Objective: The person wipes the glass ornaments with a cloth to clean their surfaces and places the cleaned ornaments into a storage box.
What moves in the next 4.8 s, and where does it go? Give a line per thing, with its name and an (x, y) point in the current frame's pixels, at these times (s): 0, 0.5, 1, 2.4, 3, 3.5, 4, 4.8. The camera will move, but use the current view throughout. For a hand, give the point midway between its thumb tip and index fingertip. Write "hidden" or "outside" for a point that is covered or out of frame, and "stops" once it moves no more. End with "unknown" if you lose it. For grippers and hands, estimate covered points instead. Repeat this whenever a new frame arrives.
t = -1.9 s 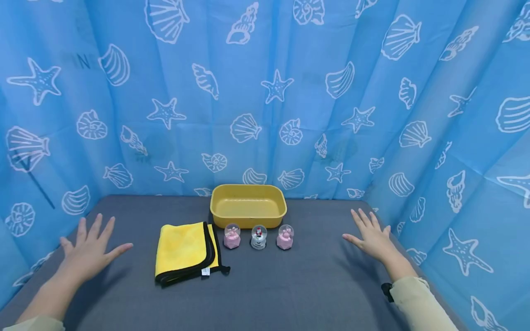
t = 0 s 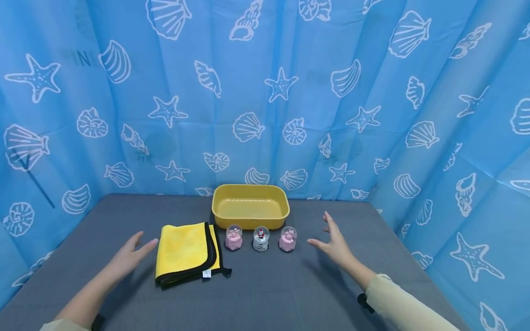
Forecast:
yellow cloth with black trim: (188, 253) (188, 253) (188, 252) (187, 237) (188, 231) (194, 225) (206, 218) (224, 209)
snow globe with pink base: (287, 239) (287, 239) (287, 239) (288, 240) (291, 230) (292, 219) (284, 217) (265, 211)
right hand: (322, 226) (311, 227) (303, 230) (292, 236) (294, 226) (297, 213) (285, 211) (275, 210)

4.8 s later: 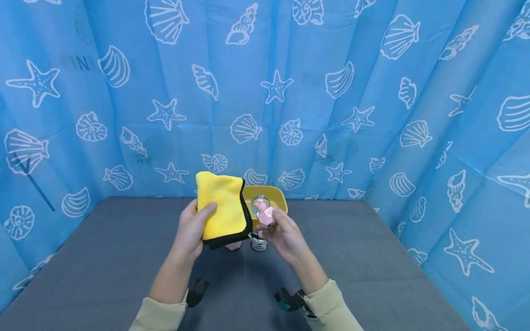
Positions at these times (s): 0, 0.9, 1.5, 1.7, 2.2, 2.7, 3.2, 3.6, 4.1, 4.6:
yellow cloth with black trim: (223, 209) (239, 209) (231, 209) (229, 210) (233, 216) (228, 216) (232, 220) (228, 218) (232, 220) (228, 220)
snow globe with pink base: (263, 210) (255, 216) (249, 222) (249, 226) (254, 212) (248, 221) (249, 218) stops
left hand: (220, 201) (241, 197) (229, 199) (228, 199) (232, 202) (227, 203) (237, 206) (229, 206) (237, 207) (229, 207)
right hand: (273, 209) (254, 211) (248, 219) (251, 220) (259, 210) (255, 215) (252, 216) (258, 216) (254, 215) (260, 216)

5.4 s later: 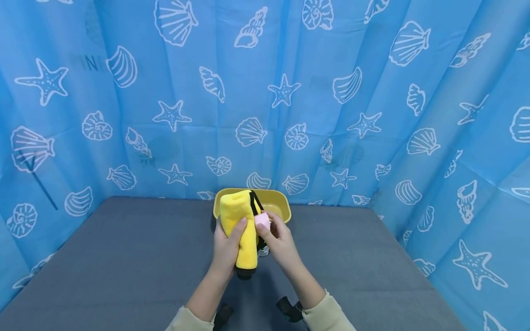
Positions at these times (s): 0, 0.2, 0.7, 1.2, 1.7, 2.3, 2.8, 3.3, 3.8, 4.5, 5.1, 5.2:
snow globe with pink base: (260, 222) (259, 224) (262, 222) (262, 222) (260, 223) (259, 219) (262, 221) (262, 221) (271, 226) (260, 230) stops
right hand: (264, 219) (264, 220) (263, 218) (265, 218) (268, 218) (262, 218) (271, 215) (266, 218) (275, 217) (258, 229) (267, 227) (269, 227)

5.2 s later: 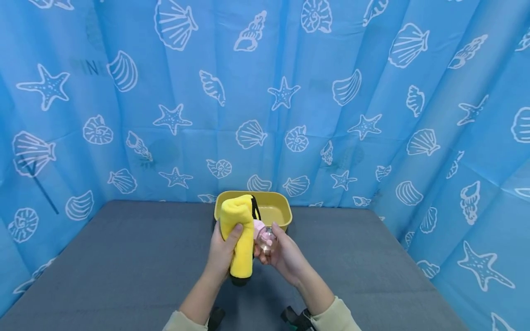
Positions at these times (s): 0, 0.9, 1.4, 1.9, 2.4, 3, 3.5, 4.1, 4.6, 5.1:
left hand: (242, 217) (236, 219) (252, 224) (239, 223) (245, 222) (241, 223) (249, 222) (241, 222) stops
right hand: (269, 230) (273, 231) (269, 228) (259, 233) (265, 230) (264, 236) (269, 234) (261, 230) (266, 231) (265, 232)

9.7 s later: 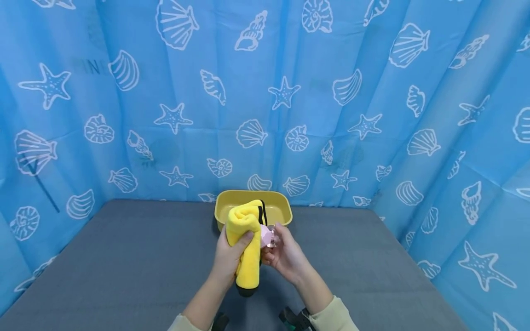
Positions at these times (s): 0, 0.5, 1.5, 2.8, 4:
yellow cloth with black trim: (247, 242) (244, 243) (246, 244) (227, 239) (205, 240)
snow globe with pink base: (268, 236) (269, 235) (266, 238) (276, 219) (276, 207)
left hand: (250, 224) (248, 227) (249, 226) (224, 220) (199, 220)
right hand: (276, 230) (279, 229) (272, 227) (284, 207) (280, 202)

